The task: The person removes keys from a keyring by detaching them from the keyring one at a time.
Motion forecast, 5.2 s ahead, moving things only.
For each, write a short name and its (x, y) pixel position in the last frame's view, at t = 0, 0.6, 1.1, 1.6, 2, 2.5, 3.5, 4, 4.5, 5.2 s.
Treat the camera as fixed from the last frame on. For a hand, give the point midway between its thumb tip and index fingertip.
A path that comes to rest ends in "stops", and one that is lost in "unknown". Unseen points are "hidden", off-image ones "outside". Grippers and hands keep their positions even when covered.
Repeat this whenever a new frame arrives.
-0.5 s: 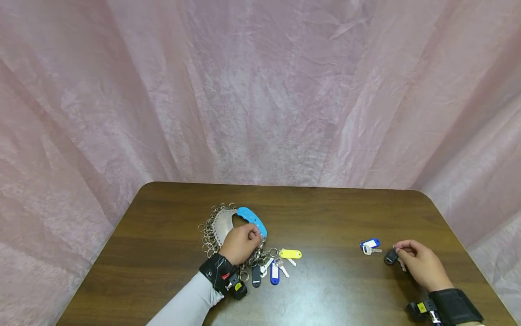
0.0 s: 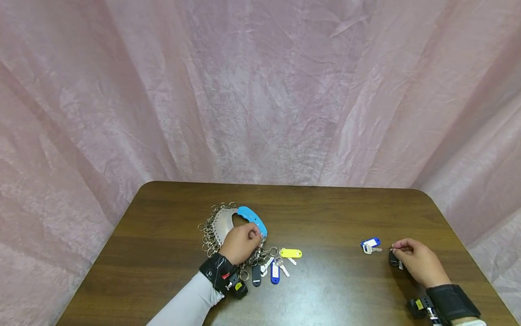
left hand: (258, 236) (258, 237) (258, 237) (259, 238) (259, 237) (259, 237) (259, 238) (259, 237) (260, 235) (270, 245)
right hand: (391, 248) (390, 249) (391, 242) (377, 237) (361, 240) (346, 240) (312, 247) (301, 249) (295, 248) (284, 250)

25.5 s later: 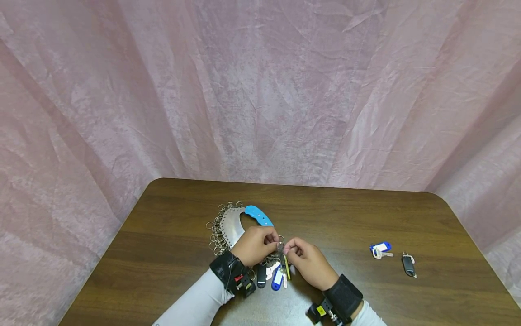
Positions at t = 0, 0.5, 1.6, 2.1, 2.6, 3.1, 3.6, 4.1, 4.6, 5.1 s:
key with yellow tag: (287, 267) (287, 267) (289, 265) (292, 264) (299, 255) (308, 252) (322, 254) (340, 257) (357, 260) (368, 263)
right hand: (283, 251) (283, 251) (285, 251) (290, 250) (298, 247) (308, 244) (324, 247) (341, 250) (360, 253) (375, 256)

